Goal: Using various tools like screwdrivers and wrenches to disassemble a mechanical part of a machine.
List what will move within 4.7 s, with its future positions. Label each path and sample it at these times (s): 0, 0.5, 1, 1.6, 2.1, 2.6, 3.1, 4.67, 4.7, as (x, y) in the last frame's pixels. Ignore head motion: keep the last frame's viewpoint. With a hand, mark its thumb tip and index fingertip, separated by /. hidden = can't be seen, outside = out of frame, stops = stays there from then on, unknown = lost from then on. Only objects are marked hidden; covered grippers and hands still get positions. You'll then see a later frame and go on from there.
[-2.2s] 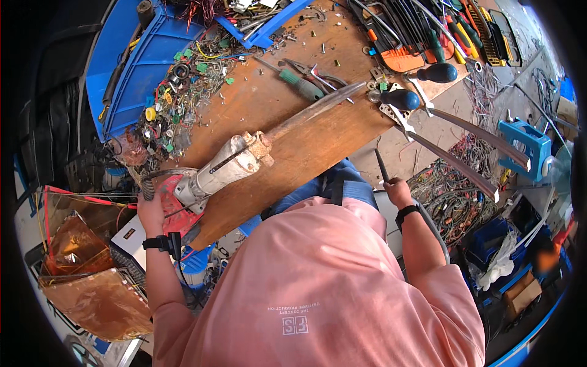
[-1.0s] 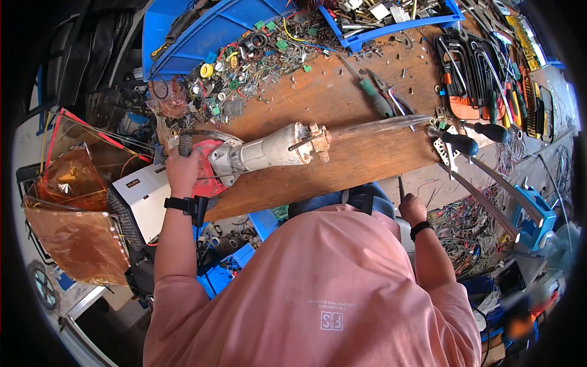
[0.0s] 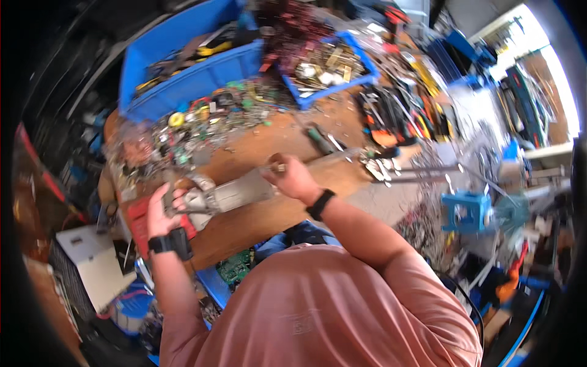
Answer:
red and silver demolition hammer: (220, 197) (185, 220) (191, 213) (199, 217) (219, 262) (163, 262) (445, 294) (526, 155) (526, 156)
left hand: (166, 183)/(173, 186) (137, 232)/(141, 228) (150, 250)/(158, 251) (154, 261)/(159, 254) (180, 316)/(183, 306) (172, 306)/(164, 296) (155, 219)/(170, 202) (454, 131)/(456, 137) (456, 132)/(458, 138)
right hand: (269, 168)/(275, 163) (205, 211)/(206, 188) (170, 194)/(176, 198) (177, 210)/(190, 197) (178, 283)/(202, 269) (134, 314)/(162, 295) unknown

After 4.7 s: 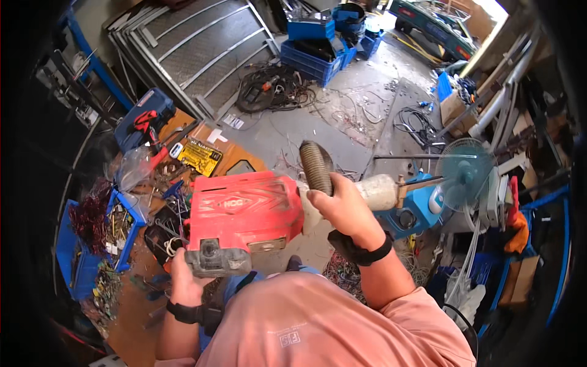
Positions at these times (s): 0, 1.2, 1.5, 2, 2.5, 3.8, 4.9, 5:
red and silver demolition hammer: (297, 204) (341, 131) (331, 138) (314, 151) (309, 153) stops
black L-shaped hex key: hidden hidden hidden (347, 124) (347, 124) hidden (363, 136) (363, 136)
left hand: (183, 244)/(202, 240) (274, 151)/(281, 151) (282, 166)/(289, 165) (276, 181)/(281, 179) (271, 177)/(275, 177) (310, 159)/(307, 162) (190, 269)/(198, 271) (189, 269)/(197, 271)
right hand: (312, 191)/(317, 184) (353, 123)/(354, 124) (340, 130)/(343, 132) (321, 142)/(324, 144) (314, 149)/(317, 149) (388, 167)/(389, 170) (372, 136)/(370, 138) (375, 140)/(373, 141)

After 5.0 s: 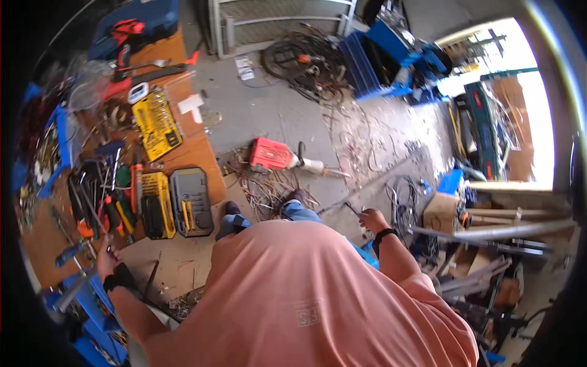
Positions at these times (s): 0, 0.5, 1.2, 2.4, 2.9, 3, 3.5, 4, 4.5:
black L-shaped hex key: (354, 210) hidden hidden (294, 163) (339, 141) (330, 143) (349, 170) (348, 176) (346, 181)
long silver ring wrench: (94, 209) (99, 253) (390, 159) (391, 192) (383, 181) (381, 180) (369, 174) (374, 179) (367, 174)
left hand: (103, 236)/(111, 238) (73, 232)/(80, 232) (391, 161)/(387, 171) (306, 149)/(298, 152) (350, 150)/(345, 151) (344, 158)/(339, 159) (354, 177)/(351, 180) (354, 182)/(350, 186) (344, 174)/(336, 183)
right hand: (360, 220)/(358, 219) (353, 230)/(352, 233) (388, 179)/(374, 184) (396, 201)/(392, 201) (387, 188)/(384, 190) (385, 186)/(381, 188) (373, 180)/(372, 182) (378, 185)/(377, 189) (371, 180)/(370, 184)

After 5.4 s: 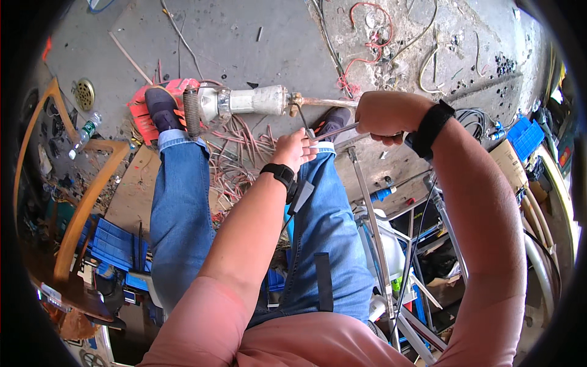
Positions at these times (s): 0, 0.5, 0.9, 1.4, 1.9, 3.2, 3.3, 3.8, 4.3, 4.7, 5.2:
black L-shaped hex key: (305, 123) (300, 118) (299, 115) (300, 117) (301, 120) (300, 125) (300, 124) (298, 129) (295, 128) (302, 128) (309, 108)
long silver ring wrench: (347, 128) (329, 116) (317, 110) (319, 125) (319, 120) (318, 147) (316, 149) (297, 173) (303, 166) (302, 171) (344, 163)
left hand: (303, 130)/(310, 138) (307, 120)/(311, 129) (311, 121)/(314, 125) (316, 124)/(310, 130) (302, 130)/(304, 136) (316, 134)/(309, 140) (315, 135)/(309, 140) (305, 147)/(304, 149) (300, 139)/(296, 143) (302, 139)/(296, 144) (312, 117)/(313, 129)
right hand: (366, 129)/(377, 137) (341, 118)/(354, 122) (330, 110)/(340, 114) (325, 135)/(333, 138) (332, 125)/(341, 124) (322, 164)/(328, 167) (318, 162)/(324, 168) (296, 199)/(302, 194) (308, 193)/(310, 193) (303, 199)/(306, 199) (361, 181)/(362, 182)

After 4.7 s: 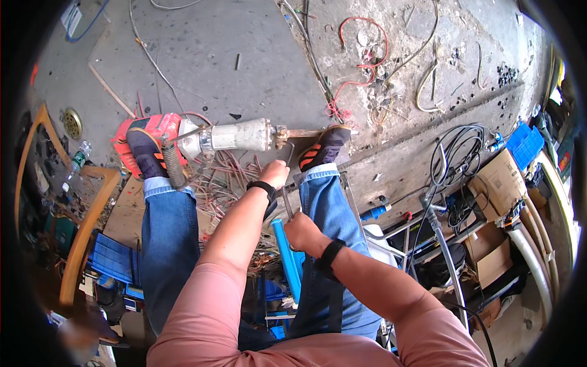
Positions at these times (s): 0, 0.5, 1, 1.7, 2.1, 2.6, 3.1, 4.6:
black L-shaped hex key: (290, 156) (294, 141) (283, 135) (284, 128) (283, 130) (270, 118) (246, 82) (287, 126)
long silver ring wrench: (288, 207) (328, 209) (338, 162) (339, 143) (333, 140) (316, 108) (354, 146) (217, 158)
left hand: (289, 168)/(284, 173) (297, 152)/(298, 164) (287, 135)/(288, 141) (292, 132)/(293, 135) (292, 132)/(294, 137) (279, 121)/(282, 124) (253, 92)/(261, 102) (231, 152)/(240, 159)
right hand: (290, 236)/(293, 236) (345, 229)/(347, 227) (367, 165)/(360, 171) (368, 139)/(359, 145) (367, 132)/(361, 141) (344, 88)/(342, 97) (377, 163)/(370, 164) (302, 131)/(303, 131)

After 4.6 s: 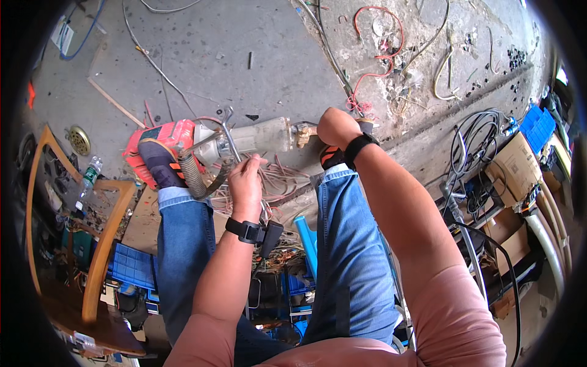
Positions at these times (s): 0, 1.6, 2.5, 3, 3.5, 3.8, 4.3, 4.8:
long silver ring wrench: (240, 163) (259, 151) (347, 116) (357, 57) (320, 66) (319, 63) (313, 57) (306, 62)
left hand: (255, 156)/(265, 163) (270, 144)/(282, 148) (333, 95)/(354, 87) (301, 133)/(293, 108) (320, 131)/(313, 119) (329, 114)/(318, 123) (321, 115)/(319, 126) (324, 108)/(324, 118)
right hand: (325, 128)/(325, 128) (306, 127)/(311, 128) (376, 148)/(371, 119) outside/(371, 9) (322, 10)/(323, 27) (314, 22)/(315, 35) outside/(305, 9) (294, 10)/(301, 21)

